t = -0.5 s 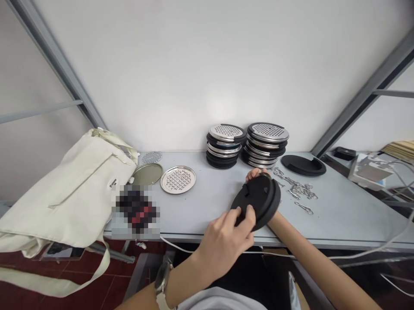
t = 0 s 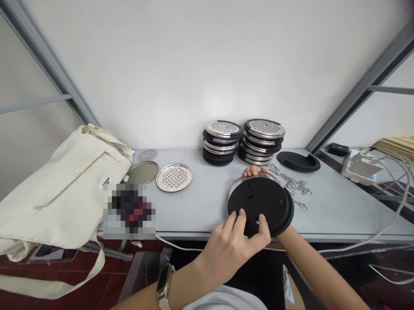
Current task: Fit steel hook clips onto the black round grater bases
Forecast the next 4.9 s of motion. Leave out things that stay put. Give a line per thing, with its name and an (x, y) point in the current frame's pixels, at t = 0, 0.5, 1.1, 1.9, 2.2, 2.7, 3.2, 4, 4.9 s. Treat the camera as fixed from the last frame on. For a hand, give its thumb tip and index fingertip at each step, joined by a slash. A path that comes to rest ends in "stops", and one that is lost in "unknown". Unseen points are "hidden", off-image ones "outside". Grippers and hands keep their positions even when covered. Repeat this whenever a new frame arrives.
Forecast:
black round grater base: (261, 207) (254, 202) (219, 197) (218, 195) (218, 195) (215, 195) (217, 197) (215, 195) (219, 197)
perforated steel grater disc: (256, 201) (243, 199) (232, 197) (229, 194) (228, 194) (227, 192) (232, 196) (229, 195) (223, 196)
left hand: (246, 230)/(264, 220) (247, 225)/(249, 201) (209, 191)/(208, 185) (211, 195)/(211, 189) (210, 193)/(207, 185) (204, 191)/(207, 189) (205, 191)/(209, 189) (214, 200)/(208, 184) (207, 192)/(208, 186)

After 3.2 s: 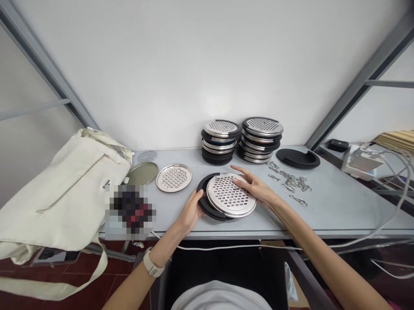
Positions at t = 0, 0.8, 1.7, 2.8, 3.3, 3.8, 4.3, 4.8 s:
black round grater base: (217, 196) (215, 194) (218, 196) (214, 192) (217, 197) (215, 194) (203, 201) (202, 201)
perforated steel grater disc: (231, 195) (228, 194) (223, 195) hidden hidden hidden hidden (204, 201)
steel hook clip: (270, 192) (270, 192) (270, 192) (270, 192) (268, 191) (266, 193) (267, 189) (232, 186)
left hand: (204, 190)/(208, 188) (213, 199)/(207, 183) (206, 191)/(207, 185) (205, 205)/(220, 201) (217, 215)/(222, 201) (247, 204)/(242, 191) (216, 221)/(232, 201) (211, 194)/(214, 187)

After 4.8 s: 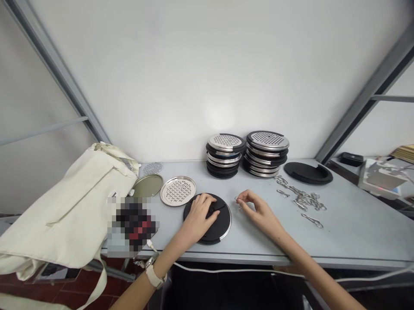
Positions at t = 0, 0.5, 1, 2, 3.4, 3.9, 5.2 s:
black round grater base: (207, 218) (208, 229) (206, 232) (207, 232) stops
perforated steel grater disc: (209, 219) (211, 230) (209, 233) (210, 233) stops
steel hook clip: (238, 203) (238, 217) (237, 220) (234, 214) (233, 215) (236, 218) (235, 220)
left hand: (217, 211)/(219, 203) (217, 223)/(226, 219) (215, 225)/(225, 222) (215, 225)/(225, 222) (230, 222)/(230, 219) (231, 222)/(234, 218) (227, 225)/(226, 221)
right hand: (241, 201)/(240, 203) (238, 210)/(238, 213) (238, 212)/(239, 217) (236, 213)/(232, 212) (238, 217)/(235, 217) (239, 216)/(240, 221) (236, 225)/(230, 216)

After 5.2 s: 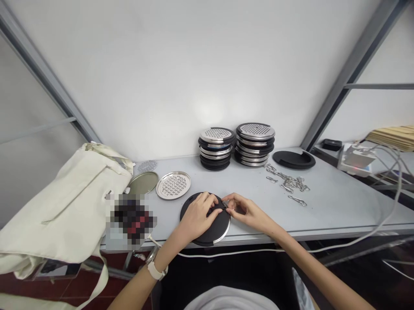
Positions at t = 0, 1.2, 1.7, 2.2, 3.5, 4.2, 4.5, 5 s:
right hand: (228, 209)/(223, 202) (228, 209)/(223, 204) (232, 200)/(225, 196) (229, 200)/(233, 207) (225, 203)/(234, 211) (225, 203)/(231, 212) stops

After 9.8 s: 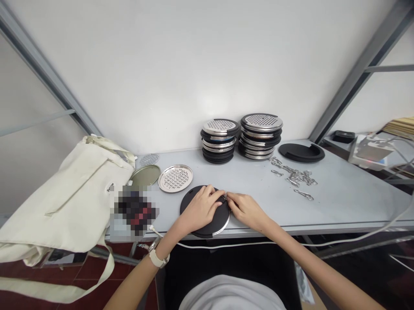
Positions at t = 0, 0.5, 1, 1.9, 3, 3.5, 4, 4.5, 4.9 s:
left hand: (220, 202)/(228, 195) (219, 203)/(228, 196) (220, 203)/(229, 196) (220, 204)/(227, 196) (219, 204)/(227, 196) (219, 204)/(229, 194) (219, 204)/(228, 195) (220, 204)/(231, 186) (219, 205)/(231, 188)

